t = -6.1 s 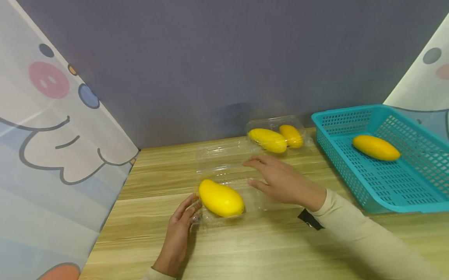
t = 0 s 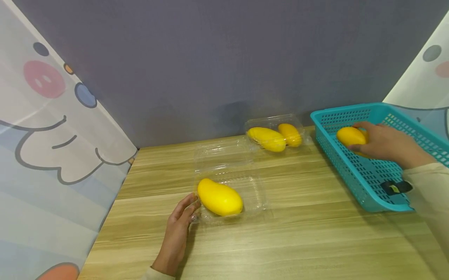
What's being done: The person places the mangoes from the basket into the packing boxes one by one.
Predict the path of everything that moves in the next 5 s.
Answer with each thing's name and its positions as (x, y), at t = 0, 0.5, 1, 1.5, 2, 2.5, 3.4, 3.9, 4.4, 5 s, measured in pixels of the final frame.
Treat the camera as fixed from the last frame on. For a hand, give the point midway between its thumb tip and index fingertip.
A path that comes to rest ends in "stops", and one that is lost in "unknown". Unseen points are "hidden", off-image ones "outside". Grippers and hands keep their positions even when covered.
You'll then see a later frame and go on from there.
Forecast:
small orange-yellow mango: (358, 142) (353, 138) (341, 141) (324, 150) (301, 161) (282, 171) (255, 182) (246, 186) stops
right hand: (359, 137) (353, 134) (339, 136) (320, 149) (298, 161) (279, 170) (252, 184) (243, 187) (241, 186) (238, 186)

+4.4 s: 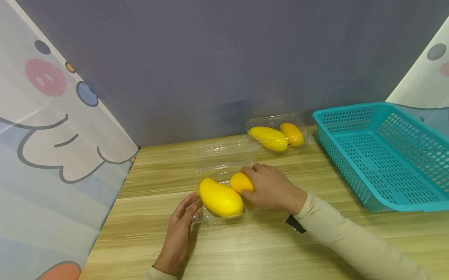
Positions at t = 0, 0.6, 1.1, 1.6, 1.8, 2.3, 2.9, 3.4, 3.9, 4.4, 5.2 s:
left hand: (193, 202) (193, 202) (193, 202) (193, 202) (193, 203) (193, 202) (188, 184) (185, 164) (192, 161) stops
right hand: (242, 185) (240, 186) (237, 186) (241, 185) (241, 186) (242, 183) (264, 179) (269, 197) (271, 211) stops

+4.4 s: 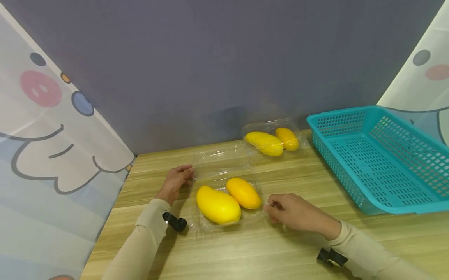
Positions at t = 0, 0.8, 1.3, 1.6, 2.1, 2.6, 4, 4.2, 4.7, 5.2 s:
large yellow mango: (218, 206) (218, 206) (218, 206) (218, 206) (218, 206) (218, 206) (218, 206) (218, 206) (217, 198) (218, 195)
small orange-yellow mango: (244, 193) (244, 193) (244, 193) (244, 193) (244, 193) (244, 193) (244, 193) (244, 193) (241, 187) (241, 184)
clear plastic clamshell box: (227, 196) (225, 197) (225, 197) (224, 194) (223, 193) (224, 193) (225, 199) (225, 198) (225, 190) (226, 187)
left hand: (188, 169) (186, 169) (183, 162) (179, 158) (175, 156) (175, 164) (185, 216) (187, 224) (190, 217) (192, 214)
right hand: (268, 215) (268, 215) (268, 215) (268, 215) (268, 216) (266, 217) (263, 218) (262, 217) (260, 206) (261, 202)

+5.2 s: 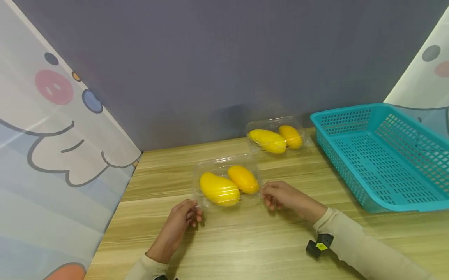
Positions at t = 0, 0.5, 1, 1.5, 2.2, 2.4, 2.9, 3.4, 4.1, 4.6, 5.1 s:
large yellow mango: (220, 190) (220, 190) (220, 190) (220, 190) (220, 190) (220, 190) (220, 189) (218, 188) (213, 174) (211, 164) hidden
small orange-yellow mango: (243, 180) (243, 180) (243, 179) (243, 179) (243, 179) (243, 179) (243, 179) (241, 178) (235, 165) (231, 156) hidden
clear plastic clamshell box: (228, 183) (228, 183) (228, 183) (228, 183) (228, 183) (228, 183) (228, 183) (227, 181) (221, 168) (218, 159) hidden
left hand: (195, 208) (196, 209) (196, 210) (196, 211) (198, 212) (197, 212) (197, 212) (195, 209) (191, 191) (189, 179) unknown
right hand: (262, 198) (263, 199) (264, 200) (265, 200) (263, 200) (264, 200) (265, 199) (264, 197) (253, 181) (248, 170) unknown

